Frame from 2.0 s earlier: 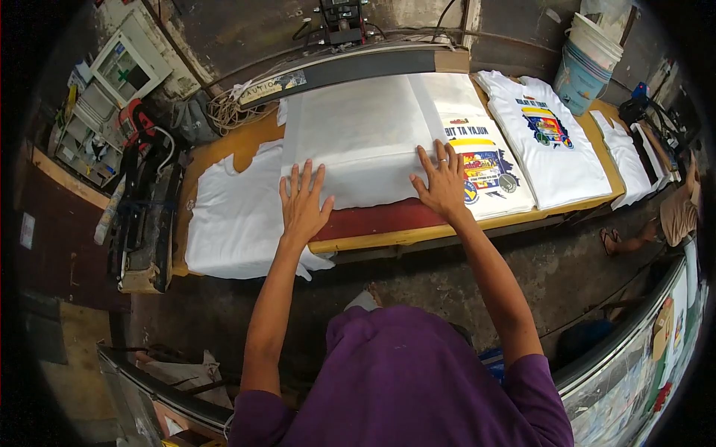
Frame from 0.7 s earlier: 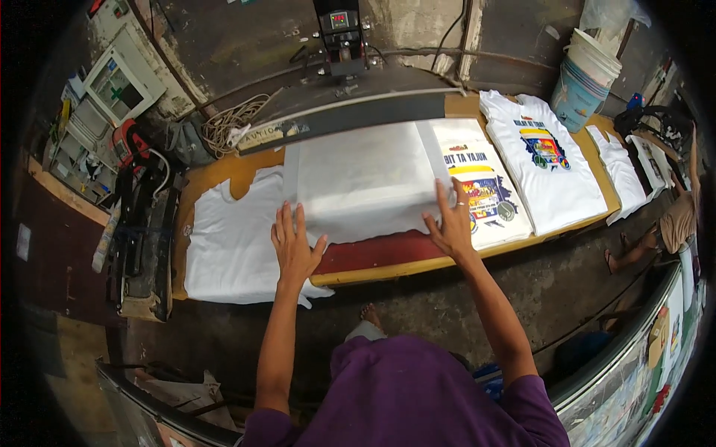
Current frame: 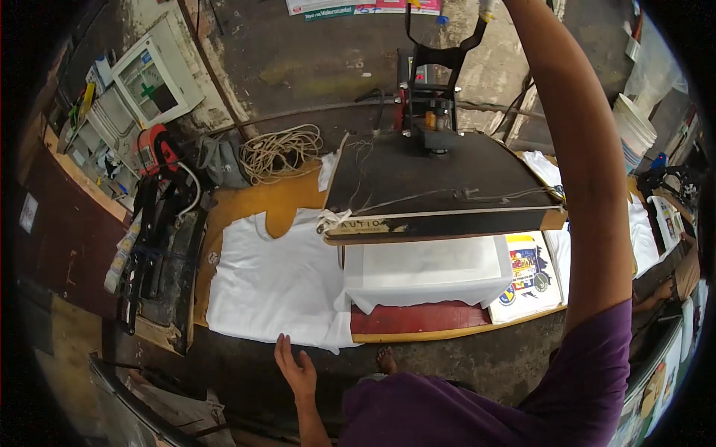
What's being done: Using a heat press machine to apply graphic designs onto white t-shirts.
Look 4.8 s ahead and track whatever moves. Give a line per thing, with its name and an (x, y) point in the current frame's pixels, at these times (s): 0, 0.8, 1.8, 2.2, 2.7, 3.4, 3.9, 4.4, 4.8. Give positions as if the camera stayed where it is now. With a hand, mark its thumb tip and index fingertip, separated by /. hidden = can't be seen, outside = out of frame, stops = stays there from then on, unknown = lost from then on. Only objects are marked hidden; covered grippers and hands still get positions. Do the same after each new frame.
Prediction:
black heat press lid with lever handle: (436, 179) (430, 199) (429, 210) (421, 216) (385, 217) (360, 203) (346, 190) (352, 193) (352, 193)
left hand: (301, 354)/(288, 338) (470, 222)/(477, 200) (458, 240)/(452, 220) (464, 245)/(455, 220) (330, 271)/(333, 256) (304, 225)/(305, 222) (315, 232)/(319, 228) (321, 223)/(324, 220) (320, 218)/(323, 214)
right hand: outside (441, 237)/(449, 232) (430, 246)/(438, 241) (437, 245)/(447, 245) (461, 245)/(463, 240) (462, 243)/(469, 244) stops

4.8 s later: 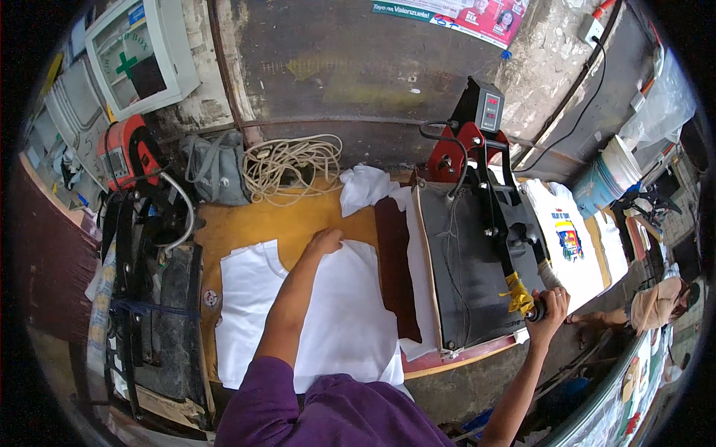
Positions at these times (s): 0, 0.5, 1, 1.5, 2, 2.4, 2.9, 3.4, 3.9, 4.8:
black heat press lid with lever handle: (479, 263) (477, 263) (477, 263) (478, 261) (488, 257) (497, 258) (520, 265) (530, 271) stops
left hand: (338, 246)/(341, 241) (357, 250)/(358, 249) (367, 271)/(365, 251) (371, 325)/(373, 305) (368, 325)/(370, 305) (364, 322)/(366, 303) (378, 371)/(370, 358) (376, 371)/(363, 364) (384, 372)/(364, 363) (378, 381)/(361, 369)
right hand: (536, 293)/(544, 300) (537, 294)/(543, 300) (536, 293)/(543, 300) (535, 292)/(542, 299) (530, 293)/(536, 298) (529, 289)/(535, 300) (511, 300)/(524, 291) (518, 296)/(523, 293) (508, 296)/(521, 291) (517, 294)/(523, 292)

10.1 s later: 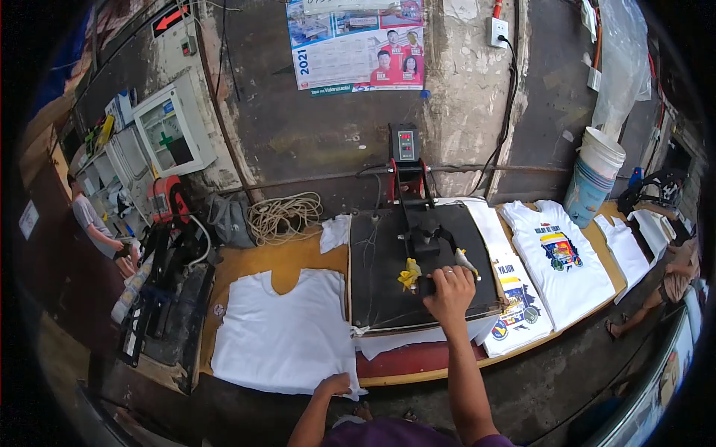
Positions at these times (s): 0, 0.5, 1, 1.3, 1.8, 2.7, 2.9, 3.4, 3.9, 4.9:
black heat press lid with lever handle: (420, 259) (409, 259) (406, 259) (406, 259) (411, 260) (416, 260) (416, 261) (412, 262) (412, 261) (404, 260)
right hand: (434, 289)/(437, 279) (438, 277)/(441, 278) (438, 277)/(443, 278) (439, 275)/(443, 278) (436, 276)/(441, 280) (435, 279)/(439, 280) (435, 279)/(438, 280) (436, 275)/(442, 279) (435, 278)/(440, 279) (447, 272)/(452, 273)

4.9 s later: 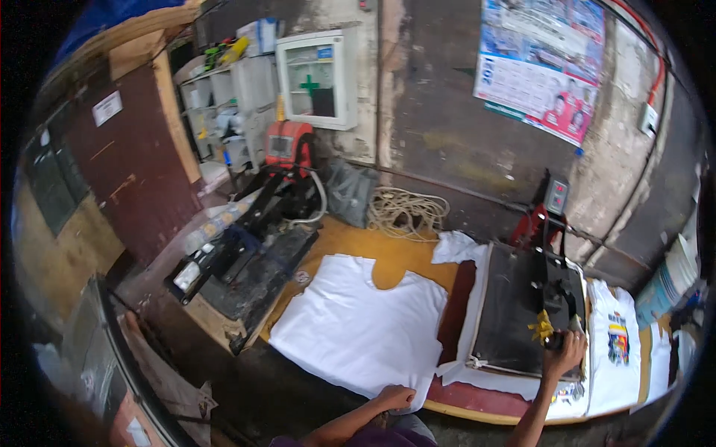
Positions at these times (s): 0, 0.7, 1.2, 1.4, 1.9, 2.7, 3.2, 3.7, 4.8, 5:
left hand: (408, 405)/(406, 403) (401, 405)/(397, 401) (499, 427)/(500, 417) (551, 435)/(550, 424) (505, 417)/(503, 405) (453, 416)/(447, 401) (411, 346)/(408, 352) (405, 372)/(399, 373) (406, 386)/(392, 384) (401, 384)/(386, 384)
right hand: (562, 332)/(566, 335) (553, 335)/(559, 338) (544, 348)/(552, 338) (545, 347)/(553, 337) (545, 346)/(554, 337) (550, 338)/(557, 338) (545, 345)/(555, 338) stops

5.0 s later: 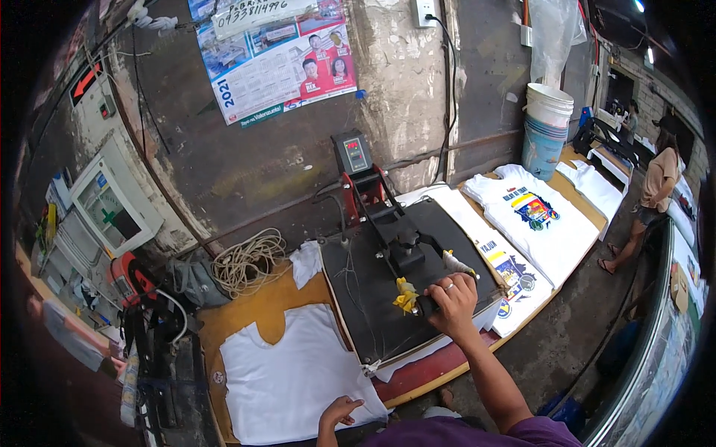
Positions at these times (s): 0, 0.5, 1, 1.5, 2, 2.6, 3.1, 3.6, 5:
black heat press lid with lever handle: (403, 272) (401, 274) (403, 273) (403, 263) (407, 251) stops
white transfer paper sheet: hidden hidden hidden hidden (428, 321) (428, 321) (501, 299) (538, 218) (463, 208)
white t-shirt: (416, 354) (416, 354) (416, 354) (416, 354) (416, 354) (416, 354) (416, 354) (416, 354) (432, 320)
left hand: (360, 402)/(351, 409) (328, 377)/(330, 379) (470, 297)/(448, 265) (485, 284)/(456, 264) (238, 269)/(245, 258) (398, 366)/(396, 353) (471, 385)/(474, 379) (524, 335)/(525, 328) (344, 394)/(330, 393)
right hand: (432, 302)/(434, 292) (435, 309)/(433, 296) (430, 305)/(430, 295) (432, 293)/(431, 281) (357, 65)/(356, 47) (452, 349)/(449, 340) (550, 276)/(555, 273) (527, 199)/(526, 199) (469, 290)/(456, 302)

